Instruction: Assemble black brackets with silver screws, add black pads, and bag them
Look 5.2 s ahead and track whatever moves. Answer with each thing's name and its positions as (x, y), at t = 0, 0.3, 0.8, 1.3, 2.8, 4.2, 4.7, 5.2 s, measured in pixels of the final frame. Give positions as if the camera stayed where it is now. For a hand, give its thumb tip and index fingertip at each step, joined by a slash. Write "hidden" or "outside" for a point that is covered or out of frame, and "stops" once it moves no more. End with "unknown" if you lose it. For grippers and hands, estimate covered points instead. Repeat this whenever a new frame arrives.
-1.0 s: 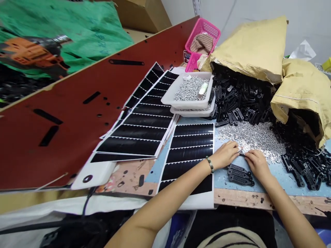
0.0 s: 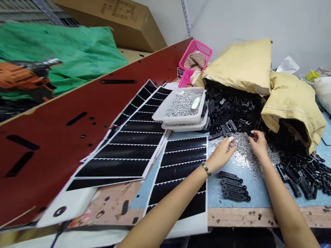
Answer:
left hand: (236, 148)/(237, 141) (247, 137)/(246, 134) (250, 149)/(250, 147) (244, 150)/(240, 154) (260, 149)/(261, 147) (232, 176)/(231, 178) (238, 180)/(242, 182) (239, 180)/(241, 184)
right hand: (250, 137)/(251, 133) (249, 151)/(251, 150) (272, 140)/(270, 137) (245, 147)/(249, 146) (263, 151)/(261, 151) (245, 171)/(244, 172) (262, 152)/(258, 152) (248, 183)/(244, 183)

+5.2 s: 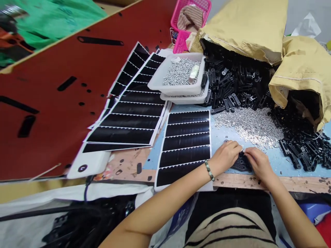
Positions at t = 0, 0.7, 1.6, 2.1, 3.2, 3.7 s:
bunch of black brackets: (240, 163) (240, 163) (240, 163) (240, 163) (237, 157) (235, 155)
left hand: (237, 151)/(239, 155) (242, 139)/(246, 137) (241, 143)/(243, 142) (241, 158)/(242, 160) (241, 169)/(244, 149) (242, 167)/(241, 145)
right hand: (246, 155)/(243, 154) (241, 158)/(238, 159) (266, 130)/(264, 130) (252, 161)/(250, 159) (245, 163)/(243, 164) (247, 157)/(246, 157)

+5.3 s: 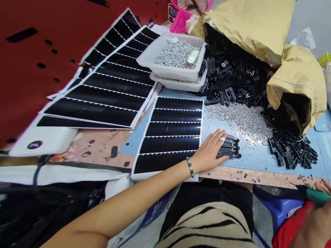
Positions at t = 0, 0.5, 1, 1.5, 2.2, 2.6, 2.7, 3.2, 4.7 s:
green electric screwdriver: (317, 196) (273, 134) (262, 129) (261, 135) (261, 141) (263, 150) (264, 153) (265, 154) (264, 157)
right hand: outside (254, 129)/(260, 127) (241, 127)/(246, 124) (240, 135)/(242, 133) (243, 139)/(247, 136) (243, 147)/(247, 144) (244, 151)/(247, 147) (241, 151)/(243, 147) (245, 156)/(246, 152)

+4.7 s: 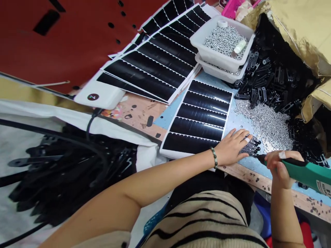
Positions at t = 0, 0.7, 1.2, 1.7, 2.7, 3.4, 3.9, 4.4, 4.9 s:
green electric screwdriver: (303, 172) (301, 169) (320, 196) hidden hidden hidden hidden hidden hidden
sheet of black pads: (199, 120) (199, 120) (199, 120) (203, 128) (206, 125) (205, 124) (204, 118) stops
strip of black pads: hidden hidden hidden (182, 147) hidden (202, 123) (219, 138) (231, 164) (231, 165)
left hand: (250, 155)/(253, 137) (249, 156)/(253, 137) (251, 155)/(254, 136) (163, 159)/(156, 143) (181, 150)/(184, 147) (187, 143)/(198, 148) (225, 143)/(230, 131) (231, 158)/(239, 158) (232, 158)/(240, 157)
right hand: (280, 163)/(282, 160) (271, 159)/(273, 157) outside (228, 165)/(227, 155) (182, 135)/(184, 140) (197, 122)/(199, 126) (232, 144)/(234, 138) (251, 153)/(253, 151) (249, 153)/(250, 155)

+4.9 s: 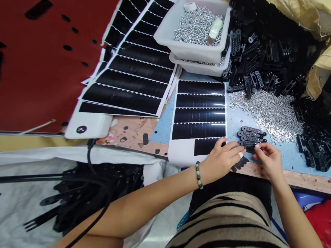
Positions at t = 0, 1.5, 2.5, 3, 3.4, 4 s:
strip of black pads: (239, 163) (234, 159) (235, 153) (237, 156) (238, 155) hidden
left hand: (237, 157)/(246, 154) (232, 153)/(242, 149) (236, 148)/(245, 141) (236, 151)/(245, 143) (236, 151)/(246, 142) (238, 147)/(246, 141)
right hand: (254, 147)/(256, 148) (252, 143)/(251, 145) (255, 139)/(253, 139) (254, 138)/(253, 138) (254, 138)/(253, 139) (249, 141)/(252, 135)

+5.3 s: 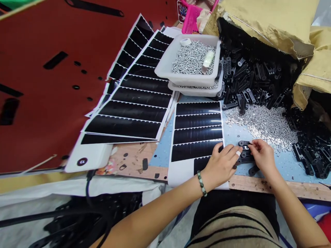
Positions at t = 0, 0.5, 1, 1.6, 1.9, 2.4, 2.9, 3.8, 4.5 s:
bunch of black brackets: (246, 153) (246, 153) (246, 153) (246, 153) (257, 157) (258, 150) (262, 157) (261, 154) (273, 172)
left hand: (236, 163)/(244, 152) (233, 158)/(245, 148) (237, 158)/(245, 148) (242, 157)/(248, 146) (251, 176)/(248, 140) (248, 166)/(253, 143) (254, 174)/(253, 141) (247, 162)/(253, 141) (256, 155)/(257, 158)
right hand: (249, 144)/(250, 145) (240, 159)/(237, 158) (252, 141)/(251, 143) (251, 140)/(254, 140) (266, 155)/(271, 144) (249, 166)/(247, 151) (266, 160)/(267, 147) (250, 177)/(244, 165) (274, 152)/(270, 135)

